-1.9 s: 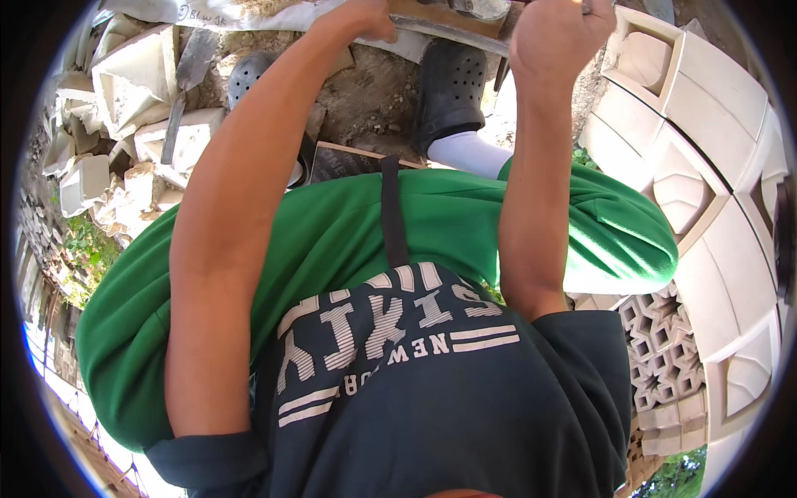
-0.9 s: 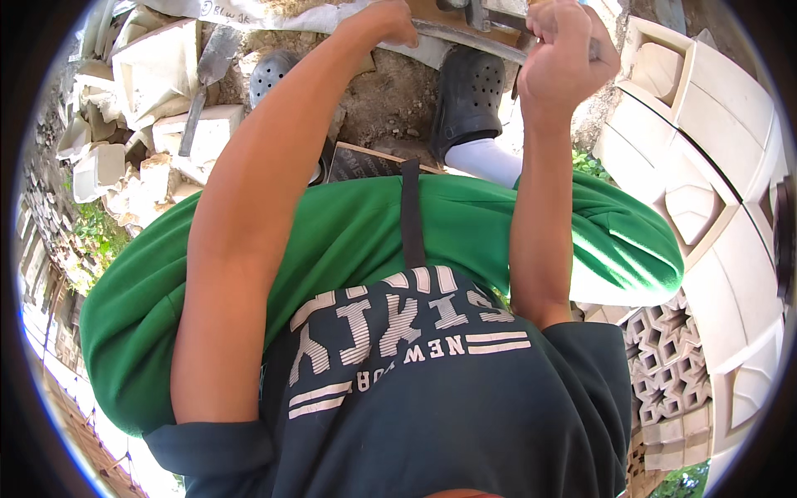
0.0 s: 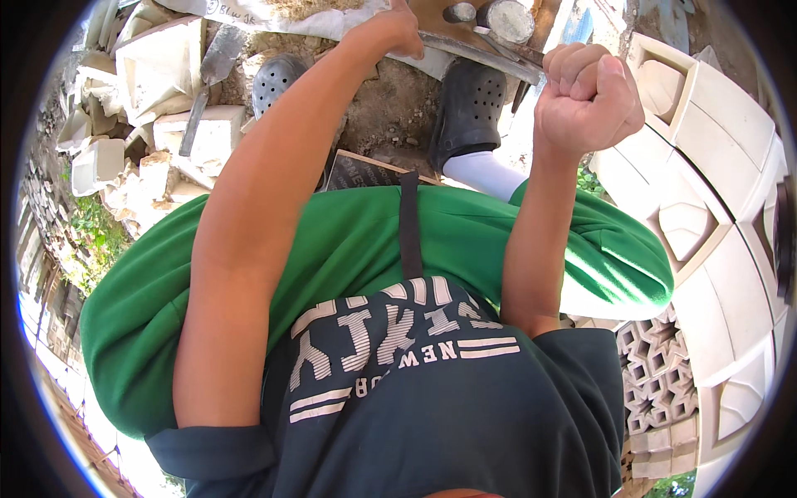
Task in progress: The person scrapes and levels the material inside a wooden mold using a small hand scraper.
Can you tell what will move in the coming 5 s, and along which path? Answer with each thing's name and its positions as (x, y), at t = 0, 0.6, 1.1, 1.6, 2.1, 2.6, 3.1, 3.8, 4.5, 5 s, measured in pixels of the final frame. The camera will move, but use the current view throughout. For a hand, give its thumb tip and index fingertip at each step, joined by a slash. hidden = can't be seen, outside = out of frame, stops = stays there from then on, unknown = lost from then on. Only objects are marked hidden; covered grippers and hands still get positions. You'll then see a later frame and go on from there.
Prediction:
small metal hand scraper: (526, 54) (514, 45) (519, 52) (518, 48) (543, 62) (544, 60) (577, 77) (578, 67) (574, 17) outside
left hand: (416, 55)/(383, 16) (418, 56)/outside (415, 55)/outside (415, 56)/outside (417, 55)/outside (428, 62)/outside (433, 61)/outside (433, 60)/(408, 4) (434, 60)/(396, 2) (436, 59)/outside
right hand: (602, 57)/(578, 92) (575, 45)/(563, 84) (579, 47)/(569, 90) (581, 47)/(567, 91) (599, 67)/(580, 107) (572, 44)/(561, 77) (636, 77)/(603, 93) (609, 55)/(588, 62) (616, 5)/(598, 17) outside

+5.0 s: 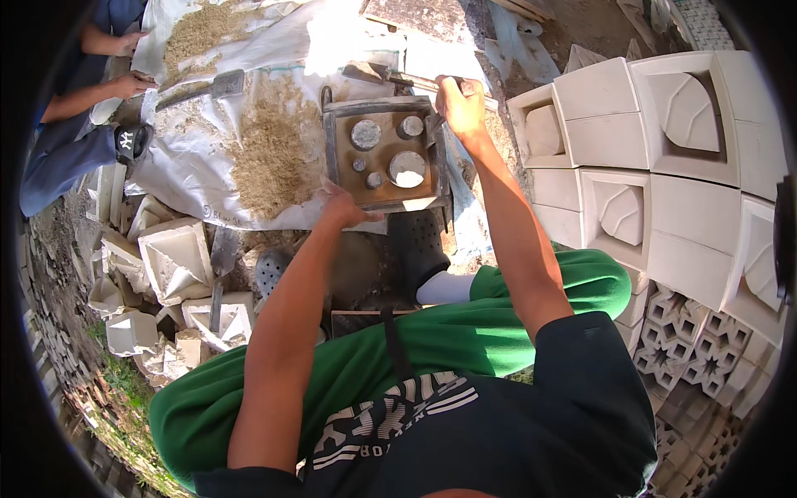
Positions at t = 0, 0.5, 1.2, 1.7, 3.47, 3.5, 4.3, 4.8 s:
small metal hand scraper: (438, 117) (441, 125) (443, 130) (439, 125) (426, 135) (429, 137) stops
right hand: (446, 79)/(444, 98) (462, 88)/(460, 112) (456, 95)/(452, 116) (450, 90)/(447, 107) (465, 106)/(464, 133) (461, 109)/(460, 135) stops

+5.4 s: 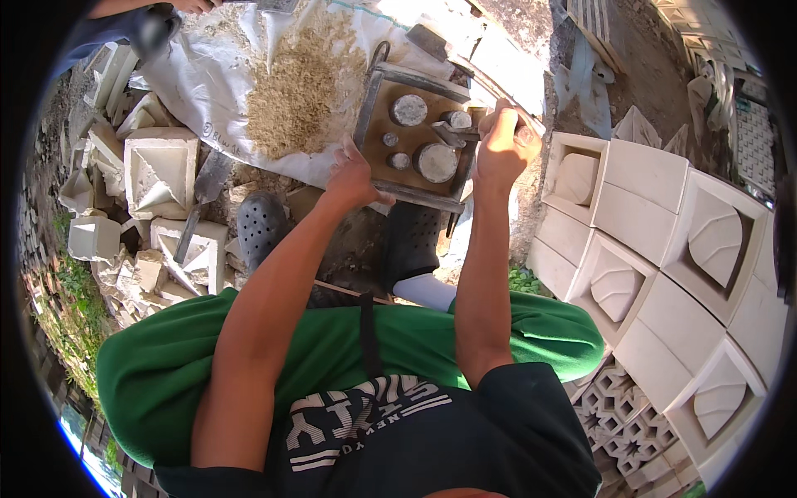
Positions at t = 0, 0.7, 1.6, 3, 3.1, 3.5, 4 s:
small metal hand scraper: (466, 136) (456, 103) (464, 99) (465, 101) (466, 99) (461, 100) (458, 104)
right hand: (504, 110)/(489, 130) (498, 64)/(481, 74) (486, 52)/(477, 79) (497, 66)/(492, 89) (502, 67)/(495, 90) (493, 60)/(490, 88) (481, 64)/(483, 90)

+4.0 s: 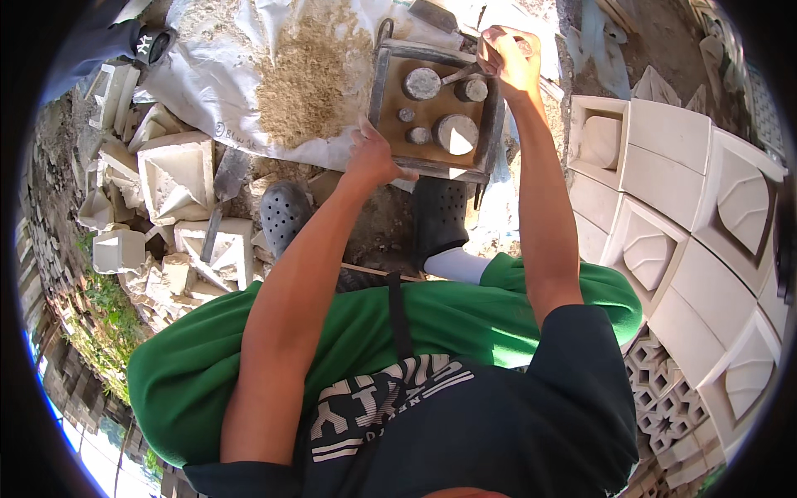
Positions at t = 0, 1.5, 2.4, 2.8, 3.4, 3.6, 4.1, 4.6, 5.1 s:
small metal hand scraper: (467, 72) (476, 80) (482, 80) (475, 79) (481, 77) (480, 77) (480, 80) (480, 78) (487, 85)
right hand: (484, 30)/(490, 56) (507, 39)/(505, 63) (499, 40)/(499, 61) (492, 39)/(494, 60) (498, 41)/(496, 60) (497, 43)/(499, 66) (502, 48)/(500, 71) (493, 45)/(490, 59) (524, 55)/(522, 84)

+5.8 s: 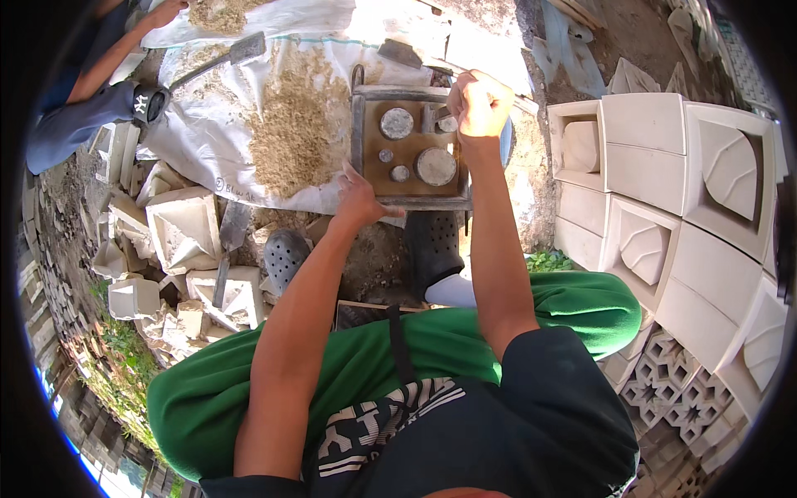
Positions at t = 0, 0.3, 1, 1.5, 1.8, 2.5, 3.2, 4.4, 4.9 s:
small metal hand scraper: (441, 112) (433, 109) (439, 110) (444, 124) (440, 135) (423, 127) (359, 128) (367, 142) (359, 141)
right hand: (466, 76)/(474, 105) (462, 74)/(470, 103) (467, 80)/(471, 102) (484, 93)/(487, 123) (493, 102)/(488, 131) (514, 78)/(514, 126) (393, 70)/(407, 108) (381, 109)/(390, 131) (362, 100)/(373, 120)

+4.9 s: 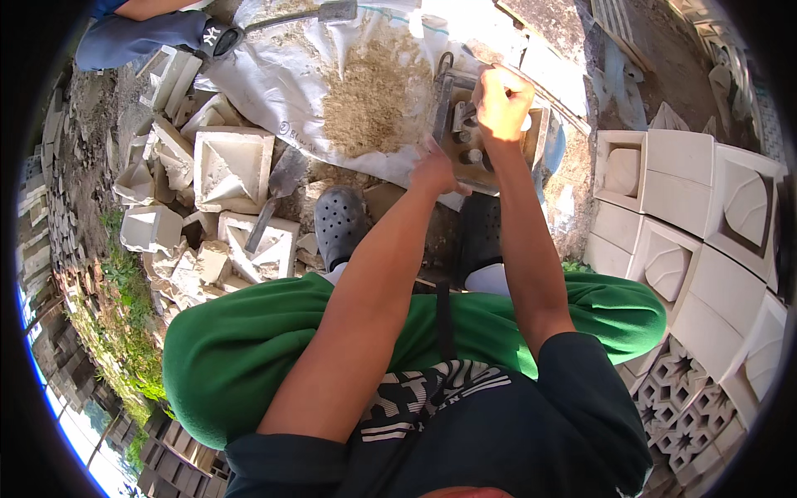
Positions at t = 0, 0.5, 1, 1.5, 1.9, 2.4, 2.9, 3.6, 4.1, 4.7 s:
right hand: (483, 77)/(486, 97) (487, 82)/(490, 103) (507, 66)/(503, 90) (504, 68)/(504, 89) (505, 68)/(509, 96) (500, 77)/(503, 100) (509, 79)/(508, 101) (514, 86)/(512, 109) (516, 82)/(514, 105) (491, 102)/(492, 124)

